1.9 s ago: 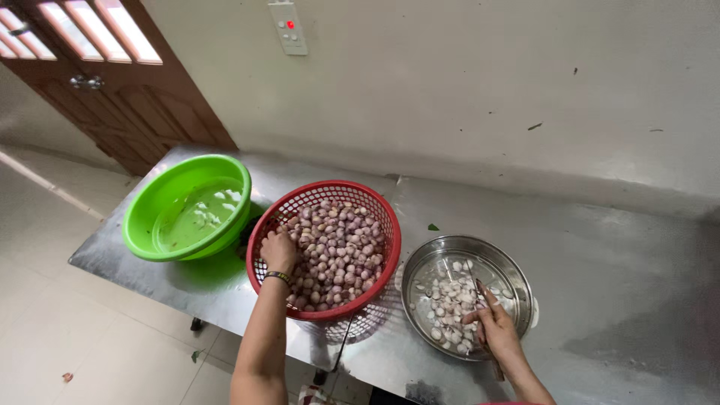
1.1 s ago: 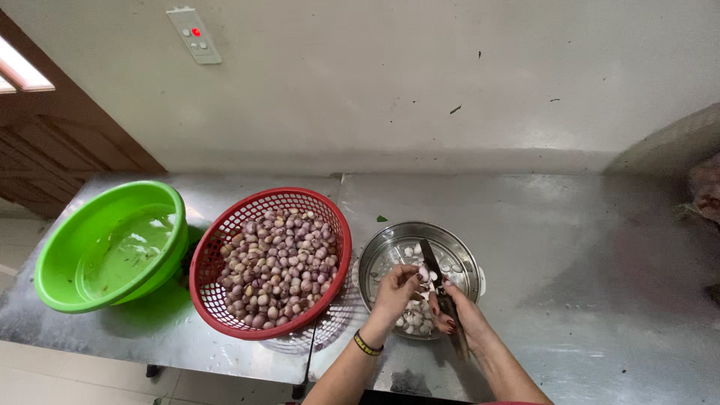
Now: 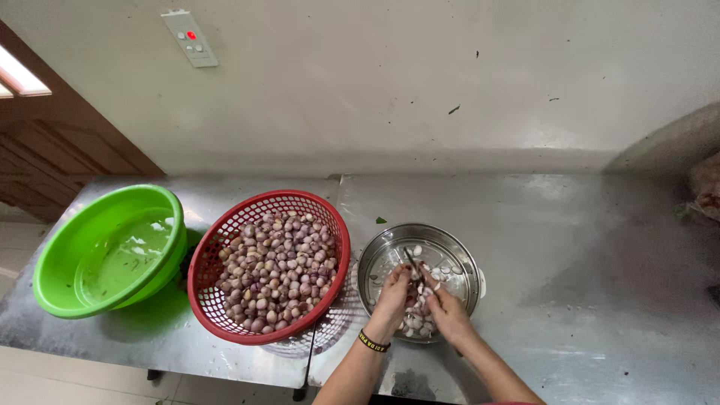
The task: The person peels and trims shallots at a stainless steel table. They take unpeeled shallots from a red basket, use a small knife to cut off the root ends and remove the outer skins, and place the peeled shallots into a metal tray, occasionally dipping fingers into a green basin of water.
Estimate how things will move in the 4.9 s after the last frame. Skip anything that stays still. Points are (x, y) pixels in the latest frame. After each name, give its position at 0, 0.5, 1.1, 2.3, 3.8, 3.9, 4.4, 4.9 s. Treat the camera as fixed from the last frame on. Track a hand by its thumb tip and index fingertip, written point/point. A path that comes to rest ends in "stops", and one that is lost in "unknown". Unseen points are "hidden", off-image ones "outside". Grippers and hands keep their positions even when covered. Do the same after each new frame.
left hand: (407, 269)/(417, 267) (404, 263)/(416, 266) (400, 257)/(414, 259) (407, 263)/(414, 270) (408, 265)/(410, 271) (402, 261)/(408, 264) (405, 264)/(411, 265) (402, 259)/(406, 266)
right hand: (428, 295)/(424, 266) (425, 297)/(422, 268) (419, 297)/(415, 268) (423, 289)/(421, 263) (420, 282)/(416, 282) (421, 287)/(418, 297) (423, 286)/(414, 289) (420, 281)/(414, 306)

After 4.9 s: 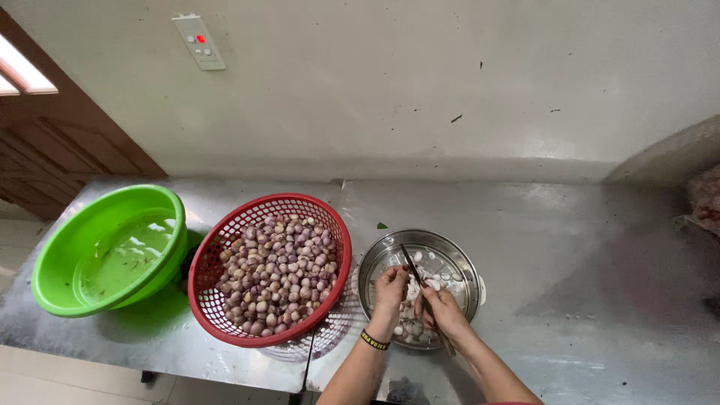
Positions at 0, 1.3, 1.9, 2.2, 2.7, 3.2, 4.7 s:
small kitchen knife: (425, 294) (429, 297) (422, 306) (449, 300) (454, 291) (458, 292) (460, 284)
shallot: hidden hidden hidden (241, 253) (346, 243) (441, 274) (447, 273)
left hand: (406, 263)/(411, 270) (417, 271)/(420, 276) (384, 283)/(374, 261) (254, 251)/(239, 245) (349, 245)/(349, 238) (438, 269)/(444, 268) (445, 275)/(449, 267)
right hand: (425, 285)/(418, 309) (432, 287)/(425, 315) (423, 294)/(411, 316) (450, 288)/(436, 312) (457, 283)/(446, 306) (458, 291)/(448, 303) (459, 287)/(457, 267)

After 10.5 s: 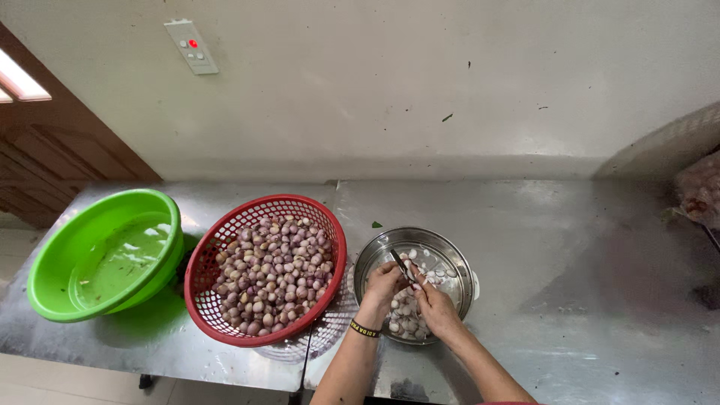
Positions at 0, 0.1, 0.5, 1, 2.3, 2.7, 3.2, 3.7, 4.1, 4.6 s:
right hand: (417, 291)/(415, 269) (417, 289)/(416, 268) (421, 279)/(421, 260) (418, 288)/(413, 265) (417, 274)/(421, 261) (412, 286)/(408, 266) (417, 278)/(423, 266) (409, 290)/(407, 267) (414, 287)/(415, 268) (412, 271)/(417, 259)

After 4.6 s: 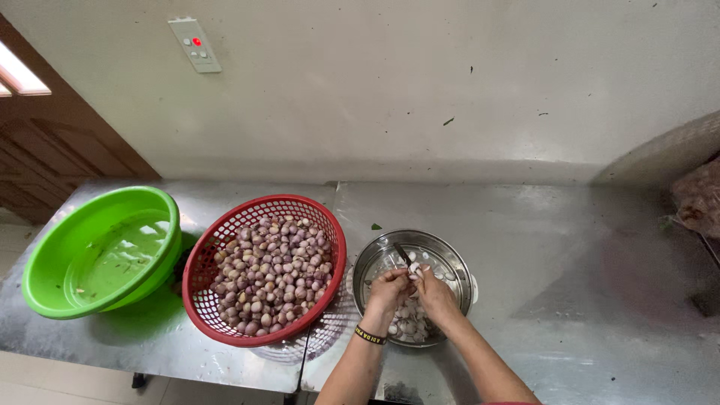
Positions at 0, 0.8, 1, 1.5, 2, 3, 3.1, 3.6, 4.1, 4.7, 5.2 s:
small kitchen knife: (417, 278) (418, 287) (417, 287) (407, 290) (402, 296) (430, 307) (430, 311) (433, 310) (433, 302) (431, 294) (429, 293)
shallot: (409, 275) (403, 275) (403, 276) (394, 283) (389, 291) hidden hidden hidden hidden hidden hidden
shallot: hidden hidden hidden hidden hidden (379, 286) (402, 288) (415, 291) (420, 294) (420, 291) (416, 286)
left hand: (407, 270)/(410, 266) (407, 269)/(412, 263) (409, 271)/(414, 264) (401, 277)/(406, 273) (389, 291)/(390, 286) (373, 278)/(383, 278) (397, 277)/(405, 280) (412, 287)/(418, 284) (419, 291)/(426, 294) (419, 285)/(422, 293) (414, 279)/(421, 284)
right hand: (415, 274)/(420, 262) (417, 292)/(417, 267) (417, 293)/(416, 268) (408, 299)/(412, 283) (400, 290)/(400, 286) (431, 300)/(424, 318) (428, 309)/(420, 319) (436, 321)/(432, 293) (431, 310)/(430, 282) (430, 302)/(430, 279) (429, 302)/(428, 277)

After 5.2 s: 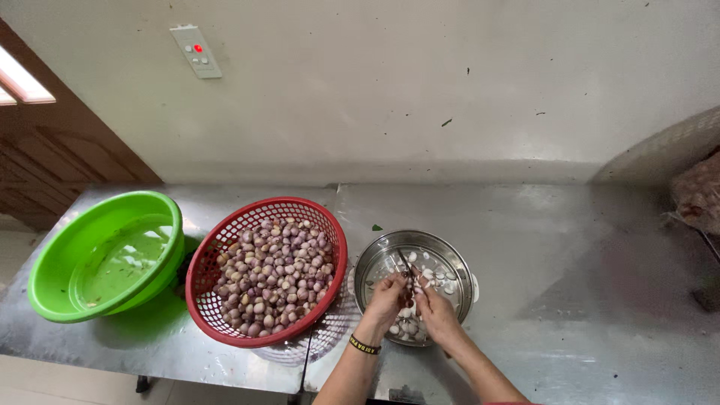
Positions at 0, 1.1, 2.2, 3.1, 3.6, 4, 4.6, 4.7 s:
shallot: (406, 279) (409, 277) (405, 267) (404, 269) (403, 265) (398, 262) stops
left hand: (404, 272)/(410, 277) (407, 271)/(414, 276) (402, 260)/(408, 265) (405, 263)/(410, 271) (404, 259)/(406, 267) stops
right hand: (418, 294)/(418, 270) (422, 290)/(419, 270) (419, 287)/(416, 269) (415, 284)/(413, 266) (414, 283)/(410, 266) (416, 282)/(411, 291) (418, 285)/(410, 279) (418, 282)/(411, 287)

